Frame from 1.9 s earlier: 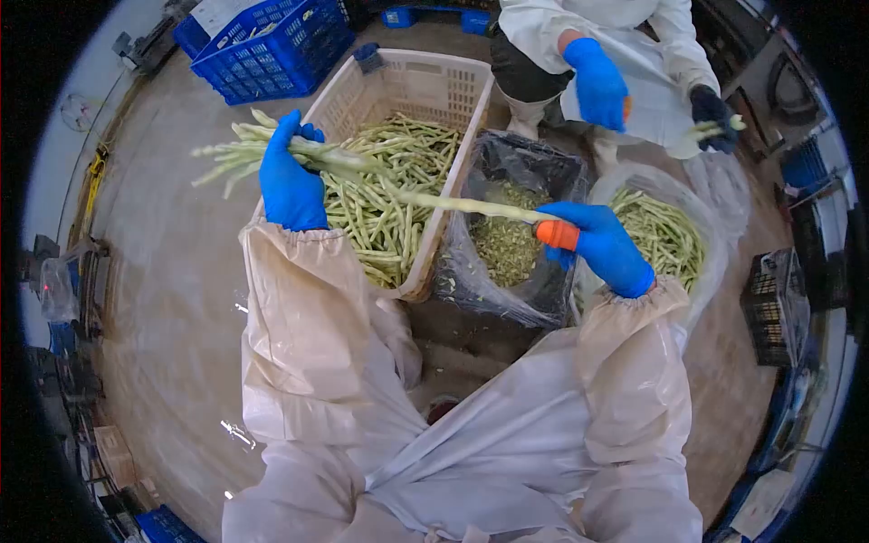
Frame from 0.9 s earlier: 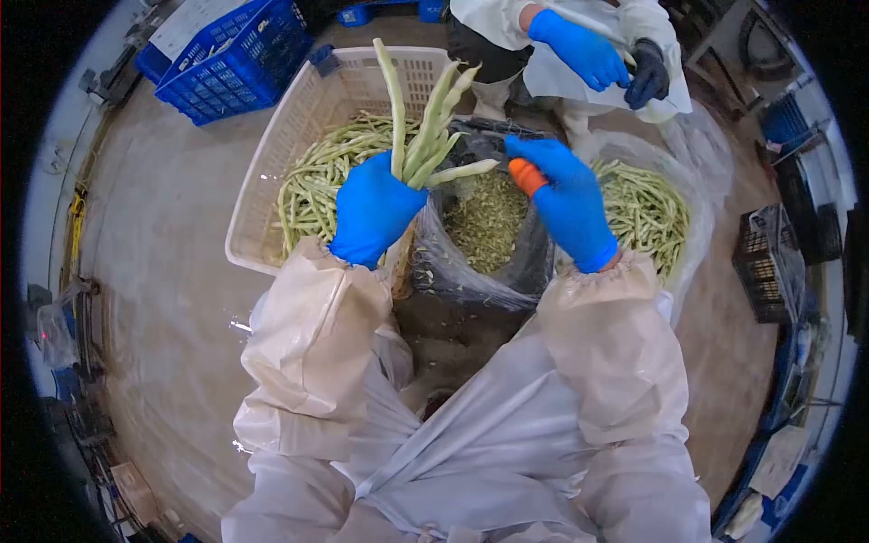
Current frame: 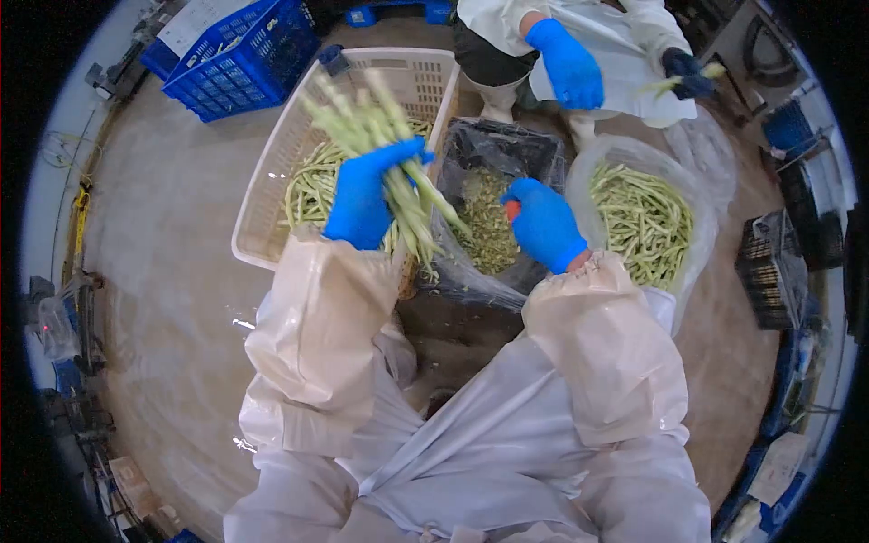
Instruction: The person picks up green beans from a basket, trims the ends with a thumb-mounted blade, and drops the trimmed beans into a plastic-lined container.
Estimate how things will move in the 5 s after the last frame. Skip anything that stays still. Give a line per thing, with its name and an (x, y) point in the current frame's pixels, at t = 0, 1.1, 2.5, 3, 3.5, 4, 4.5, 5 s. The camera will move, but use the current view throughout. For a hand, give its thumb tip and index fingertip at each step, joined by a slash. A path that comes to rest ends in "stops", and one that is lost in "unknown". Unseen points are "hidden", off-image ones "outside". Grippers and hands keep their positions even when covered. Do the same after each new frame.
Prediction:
bunch of green beans: (384, 166) (411, 175) (313, 160) (449, 181) (430, 181) (369, 173) (421, 204) (292, 151)
green bean: hidden hidden hidden hidden (466, 188) (408, 160) (477, 169) hidden
left hand: (413, 149)/(416, 144) (446, 178)/(444, 173) (329, 130)/(330, 132) (476, 220)/(469, 194) (474, 193)/(462, 181) (379, 127)/(385, 129) (437, 158)/(447, 165) (327, 132)/(317, 138)
right hand: (513, 205)/(507, 190) (530, 182)/(528, 171) (532, 170)/(535, 148) (500, 189)/(491, 173) (505, 189)/(495, 184) (480, 211)/(468, 200) (543, 163)/(533, 144) (511, 191)/(509, 160)

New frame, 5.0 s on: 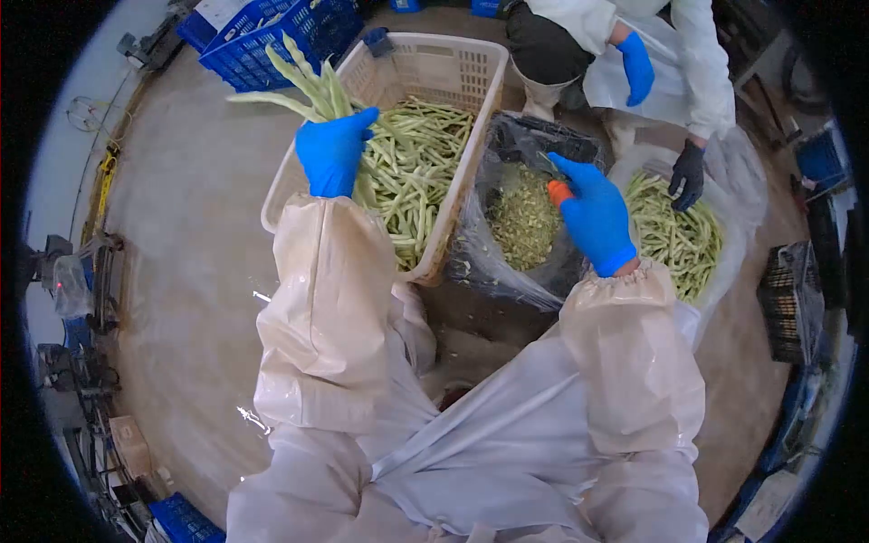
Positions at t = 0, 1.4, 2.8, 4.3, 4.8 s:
bunch of green beans: (337, 125) (464, 186) (496, 197) (290, 136) (458, 161)
left hand: (375, 109)/(363, 115) (471, 130)/(483, 145) (539, 191)/(543, 198) (305, 99)/(301, 106) (495, 156)/(494, 164)
right hand: (556, 188)/(556, 158) (529, 219)/(513, 223) (618, 153)/(620, 147) (581, 179)/(582, 170) (566, 171)/(564, 151)

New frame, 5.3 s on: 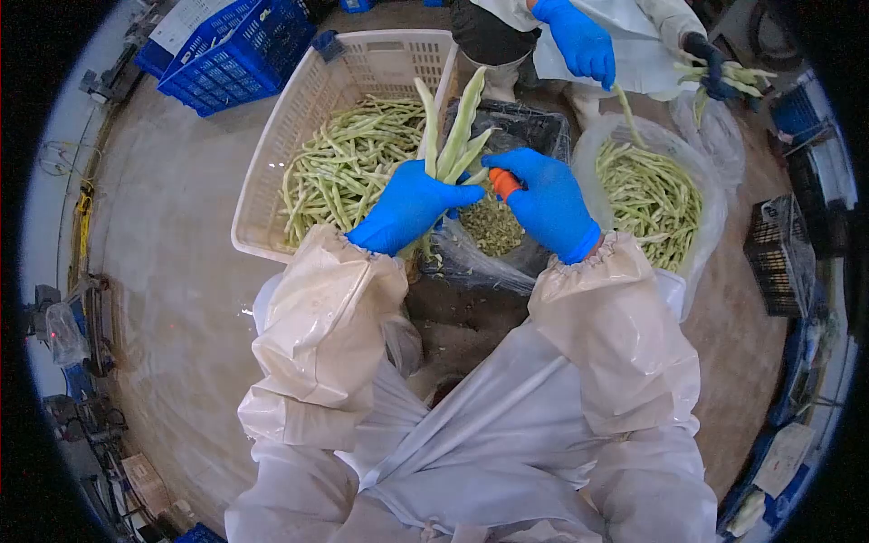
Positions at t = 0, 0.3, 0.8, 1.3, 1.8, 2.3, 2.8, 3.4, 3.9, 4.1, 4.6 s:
bunch of green beans: (443, 166) (442, 163) (343, 146) (345, 145) (455, 168) (291, 135) (438, 164) (365, 145) (370, 149) (371, 155) (427, 152)
green bean: hidden hidden hidden hidden hidden hidden (471, 137) (473, 146) (412, 127) (412, 133) hidden
left hand: (479, 195)/(467, 184) (475, 190)/(464, 180) (355, 108)/(369, 100) (354, 105)/(366, 101) (475, 188)/(465, 170) (330, 104)/(324, 98) (478, 180)/(481, 166) (394, 121)/(406, 122) (382, 121)/(403, 106) (370, 120)/(394, 102) (464, 168)/(454, 160)
right hand: (500, 180)/(493, 166) (503, 180)/(495, 171) (506, 179)/(497, 160) (485, 195)/(475, 187) (495, 198)/(488, 189) (519, 172)/(515, 160) (520, 151)/(520, 122) (528, 155)/(527, 147) (489, 182)/(475, 184) (481, 189)/(467, 194) (513, 152)/(507, 121)

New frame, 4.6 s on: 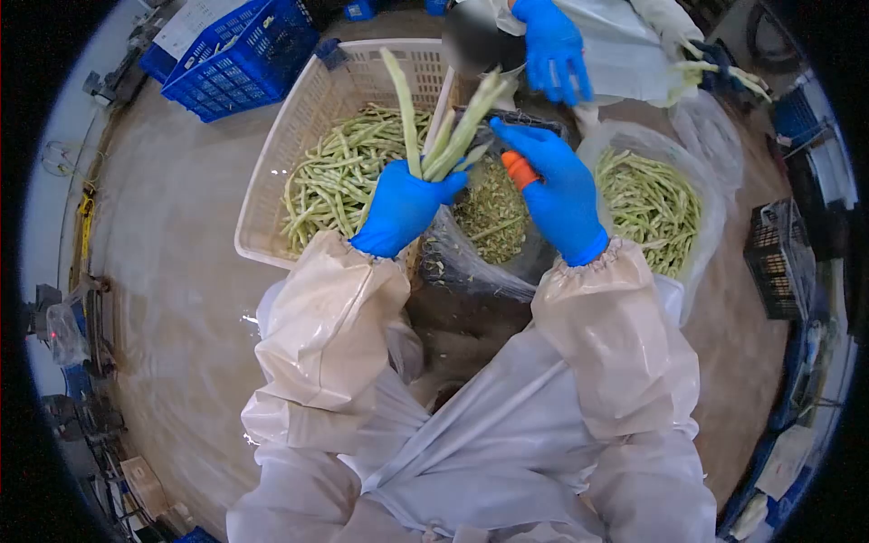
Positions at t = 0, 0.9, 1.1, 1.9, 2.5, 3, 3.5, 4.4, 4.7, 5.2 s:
bunch of green beans: (429, 160) (343, 150) (353, 154) (450, 170) (361, 143) (452, 169) (303, 119) (264, 139) (348, 143) (409, 145)
short green bean piece: hidden hidden hidden hidden (488, 231) (488, 231) (488, 231) (498, 168) (502, 143) (466, 165)
left hand: (465, 176)/(455, 169) (348, 116)/(365, 104) (363, 118)/(379, 106) (478, 187)/(472, 171) (402, 125)/(407, 122) (484, 192)/(473, 179) (347, 122)/(337, 114) (277, 105)/(297, 112) (377, 117)/(399, 122) (449, 138)/(450, 131)
right hand: (512, 160)/(506, 131) (499, 187)/(493, 177) (471, 200)/(460, 201) (500, 194)/(492, 184) (511, 205)/(511, 188) (496, 186)/(495, 176) (528, 185)/(527, 172) (502, 217)/(507, 219) (528, 170)/(518, 162) (509, 199)/(501, 184)

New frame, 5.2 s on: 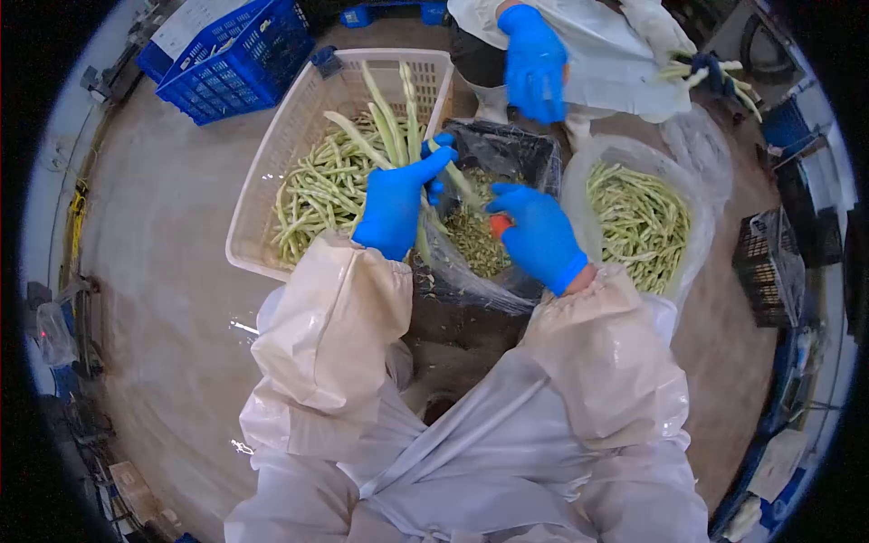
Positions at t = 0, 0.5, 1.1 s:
bunch of green beans: (405, 160) (455, 181) (360, 156)
left hand: (445, 155)/(446, 147) (485, 209)/(472, 193) (380, 124)/(392, 118)
right hand: (502, 216)/(495, 201) (497, 207)/(492, 195) (524, 189)/(523, 173)

